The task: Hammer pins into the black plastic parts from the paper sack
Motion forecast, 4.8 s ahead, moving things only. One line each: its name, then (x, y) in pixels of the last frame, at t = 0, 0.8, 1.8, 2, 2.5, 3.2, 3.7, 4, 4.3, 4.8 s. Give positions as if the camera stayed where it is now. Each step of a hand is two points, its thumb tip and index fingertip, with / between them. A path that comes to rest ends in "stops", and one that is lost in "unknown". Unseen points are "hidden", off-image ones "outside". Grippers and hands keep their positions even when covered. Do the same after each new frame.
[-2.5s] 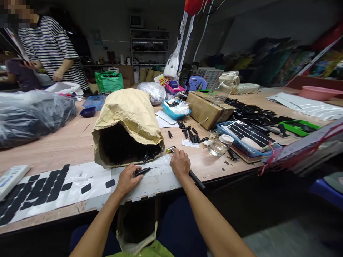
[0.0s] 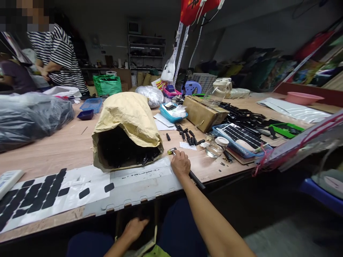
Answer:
small hammer with yellow face and black handle: (174, 152) (173, 152) (151, 171) (150, 172) (164, 162) (172, 155) stops
black plastic parts: hidden (142, 159) (140, 175) (140, 175) (140, 176) (161, 217) hidden hidden hidden hidden
left hand: (148, 219)/(147, 220) (143, 161)/(142, 161) (141, 177)/(141, 174) (141, 177)/(141, 174) (142, 178)/(141, 175) (159, 218)/(160, 214) (152, 214)/(151, 215) (154, 165)/(153, 168) (154, 156)/(149, 159) (142, 178)/(140, 177)
right hand: (175, 156)/(175, 152) (175, 156)/(175, 152) (154, 176)/(149, 170) (154, 176)/(149, 170) (166, 165)/(163, 159) (174, 160)/(174, 156) stops

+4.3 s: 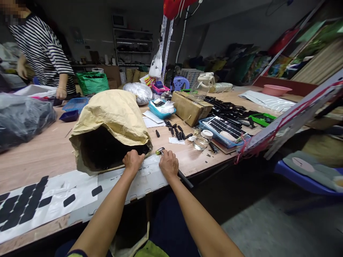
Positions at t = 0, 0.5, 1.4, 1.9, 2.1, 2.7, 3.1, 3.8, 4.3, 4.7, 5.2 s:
small hammer with yellow face and black handle: (161, 151) (162, 152) (139, 172) (139, 169) (159, 153) (159, 150) (159, 151) (159, 150) (159, 150) (154, 158) (142, 167)
black plastic parts: hidden (134, 174) (130, 174) (133, 174) (134, 174) (154, 228) hidden hidden hidden hidden hidden
left hand: (143, 154)/(139, 158) (132, 177)/(130, 177) (133, 175)/(132, 172) (132, 176)/(132, 174) (132, 177)/(132, 174) (152, 231)/(152, 228) (140, 216)/(141, 213) (142, 153)/(138, 155) (133, 175)/(133, 171) stops
right hand: (163, 156)/(163, 152) (164, 157)/(163, 153) (144, 176)/(139, 169) (144, 172)/(140, 166) (161, 158)/(158, 152) (161, 155)/(161, 151) (161, 155)/(160, 151) (161, 155)/(160, 151) (161, 155)/(161, 151) (154, 161)/(152, 157) (145, 172)/(140, 167)

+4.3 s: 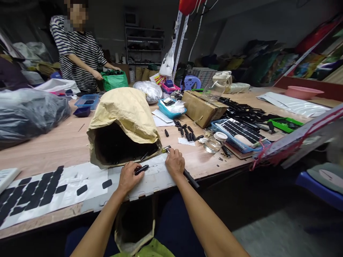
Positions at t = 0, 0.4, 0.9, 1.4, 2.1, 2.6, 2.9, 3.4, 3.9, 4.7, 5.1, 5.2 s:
small hammer with yellow face and black handle: (168, 150) (163, 157) (151, 165) (172, 151) (168, 147) (169, 148) (168, 148) (168, 148) (168, 149) (147, 169) (162, 161) (171, 156)
black plastic parts: (141, 169) (142, 169) (143, 168) (142, 169) (157, 211) hidden hidden hidden hidden hidden hidden hidden
left hand: (141, 172)/(142, 168) (142, 170)/(142, 167) (142, 170)/(143, 166) (143, 171)/(142, 167) (156, 214)/(156, 211) unknown
right hand: (170, 154)/(169, 150) (163, 160)/(161, 156) (154, 170)/(149, 164) (173, 155)/(171, 150) (170, 152)/(170, 148) (170, 152)/(170, 148) (170, 152)/(170, 149) (170, 152)/(170, 149) (171, 153)/(170, 150) (150, 173)/(146, 167) (164, 165)/(162, 160) (172, 161)/(170, 155)

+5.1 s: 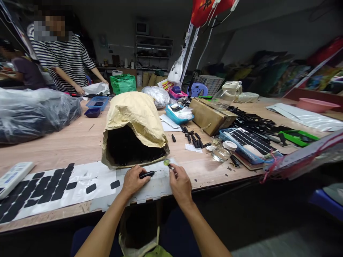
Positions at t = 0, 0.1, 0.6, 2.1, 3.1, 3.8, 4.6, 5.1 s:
small hammer with yellow face and black handle: (170, 166) (178, 161) (176, 156) (176, 156) (158, 170) (178, 154) (175, 150) (176, 150)
black plastic parts: (147, 174) (147, 174) (160, 208) hidden hidden hidden hidden hidden
black plastic parts: hidden hidden hidden (148, 171) (148, 171) (148, 171) (158, 226) hidden
left hand: (148, 176)/(146, 174) (148, 177)/(146, 175) (158, 208)/(158, 203) (148, 174)/(148, 170) (149, 172)/(149, 169) (149, 173)/(149, 169) (157, 230)/(159, 225) (147, 222)/(149, 215)
right hand: (172, 170)/(169, 164) (180, 166)/(178, 160) (178, 162)/(178, 156) (178, 161)/(178, 156) (162, 174)/(157, 168) (180, 158)/(178, 154) (177, 155)/(176, 152) (176, 155)/(177, 152)

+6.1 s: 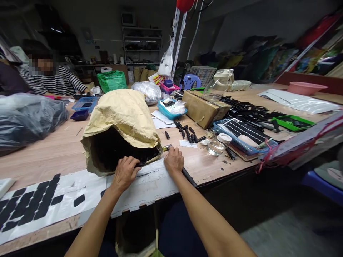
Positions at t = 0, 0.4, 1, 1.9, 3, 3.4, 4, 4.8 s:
small hammer with yellow face and black handle: (169, 148) (169, 148) (169, 148) (169, 149) (171, 154) (146, 168) (143, 170) (170, 151)
black plastic parts: (140, 164) (137, 172) (137, 173) (136, 173) (139, 171) (138, 172) (138, 171) (142, 182)
left hand: (139, 167)/(140, 164) (138, 173)/(139, 169) (138, 174)/(139, 170) (137, 176)/(139, 171) (138, 174)/(139, 171) (138, 173)/(139, 171) (139, 174)/(139, 171) (142, 188)/(144, 184)
right hand: (170, 154)/(170, 150) (170, 154)/(170, 150) (170, 154)/(170, 150) (170, 154)/(171, 150) (173, 162)/(171, 160) (151, 176)/(147, 169) (149, 178)/(145, 172) (172, 156)/(173, 153)

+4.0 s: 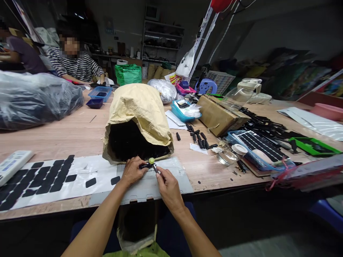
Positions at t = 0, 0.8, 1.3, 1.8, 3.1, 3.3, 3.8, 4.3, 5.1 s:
small hammer with yellow face and black handle: (154, 166) (179, 152) (179, 151) (179, 151) (179, 151) (182, 153) (155, 167) (155, 166) (178, 148)
black plastic parts: (146, 166) (152, 176) hidden hidden hidden hidden hidden hidden hidden
left hand: (147, 168)/(148, 166) (152, 182)/(153, 179) unknown
right hand: (159, 174)/(155, 167) (181, 158)/(182, 154) (180, 158)/(182, 154) (180, 158)/(181, 154) (181, 158)/(181, 153) (183, 161)/(182, 154) (160, 176)/(156, 167) (160, 174)/(157, 166) (180, 154)/(180, 149)

